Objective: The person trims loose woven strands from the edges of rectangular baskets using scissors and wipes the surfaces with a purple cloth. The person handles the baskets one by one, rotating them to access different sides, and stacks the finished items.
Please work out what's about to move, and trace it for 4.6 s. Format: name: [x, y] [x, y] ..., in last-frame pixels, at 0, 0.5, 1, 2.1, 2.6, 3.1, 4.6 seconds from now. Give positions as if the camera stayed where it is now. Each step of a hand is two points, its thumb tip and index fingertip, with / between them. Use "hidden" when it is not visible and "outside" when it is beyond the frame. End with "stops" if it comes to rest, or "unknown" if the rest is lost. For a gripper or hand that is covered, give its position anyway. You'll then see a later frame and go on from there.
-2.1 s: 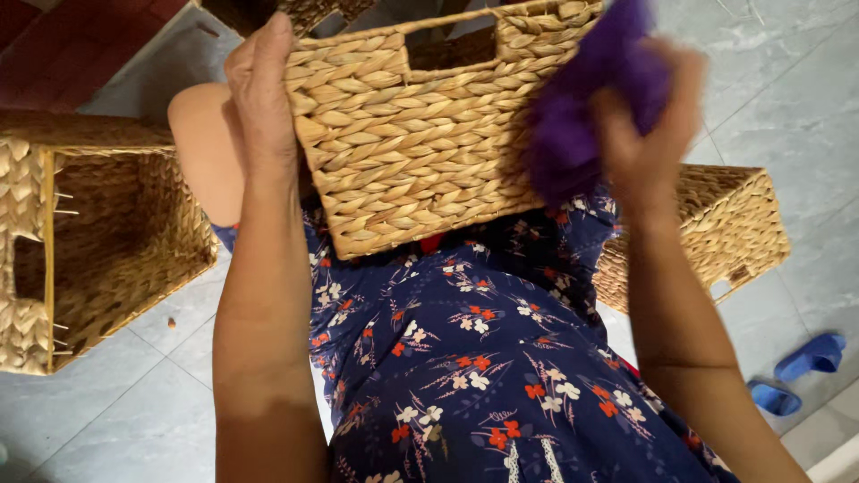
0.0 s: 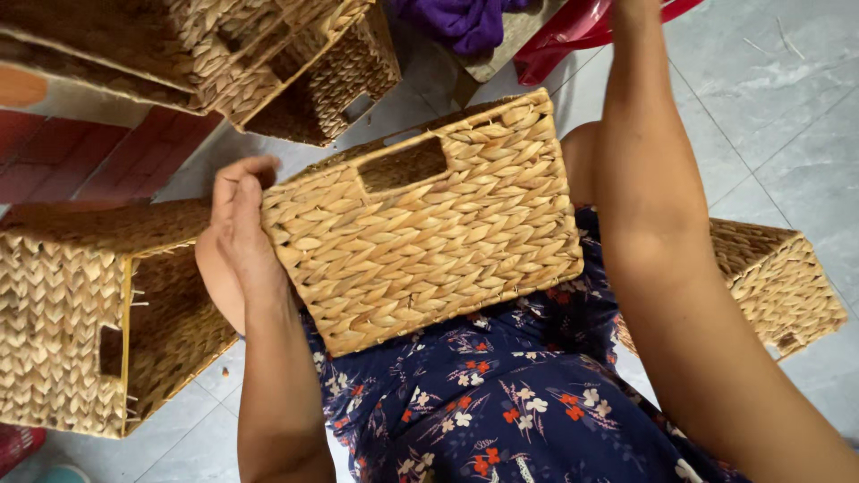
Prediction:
rectangular woven basket: [427, 225] [399, 235] [399, 235] [419, 238] [419, 243] [418, 243] [415, 234]
black-handled metal scissors: hidden [678, 139] [551, 122] [616, 161] [601, 178] [626, 168] [587, 158]
left hand: [252, 181]/[263, 170] [414, 128]/[365, 54] [546, 102]/[569, 97] [479, 130]/[490, 124] [486, 126]/[501, 124] [498, 119]/[486, 109] [491, 119]/[497, 110]

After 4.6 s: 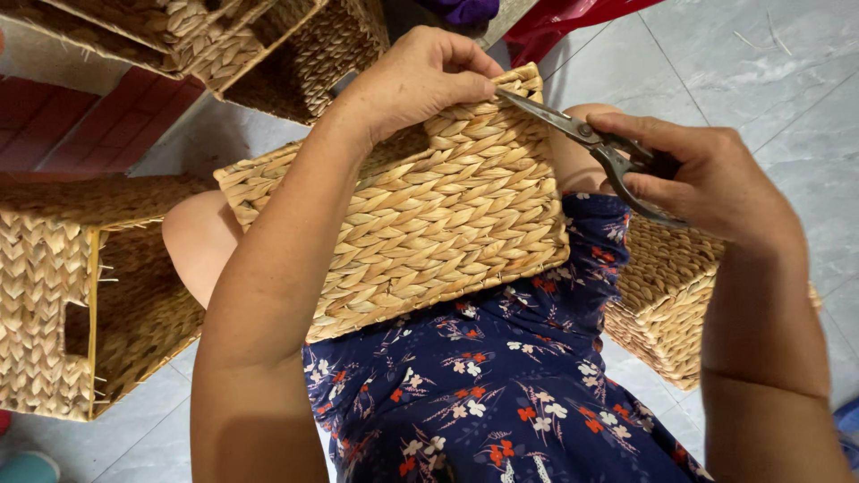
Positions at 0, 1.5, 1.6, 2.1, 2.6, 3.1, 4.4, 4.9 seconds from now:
rectangular woven basket: [409, 208] [452, 171] [452, 171] [441, 168] [440, 174] [427, 189] [426, 184] [419, 197]
black-handled metal scissors: [591, 136] [618, 130] [568, 162] [471, 215] [389, 235] [413, 202] [492, 251] [487, 263]
right hand: [624, 181]/[605, 118] [598, 179]/[615, 128] [571, 205]/[579, 151] [516, 253]/[475, 208] [445, 252]/[379, 229] [469, 233]/[421, 199] [534, 270]/[492, 237] [530, 286]/[489, 252]

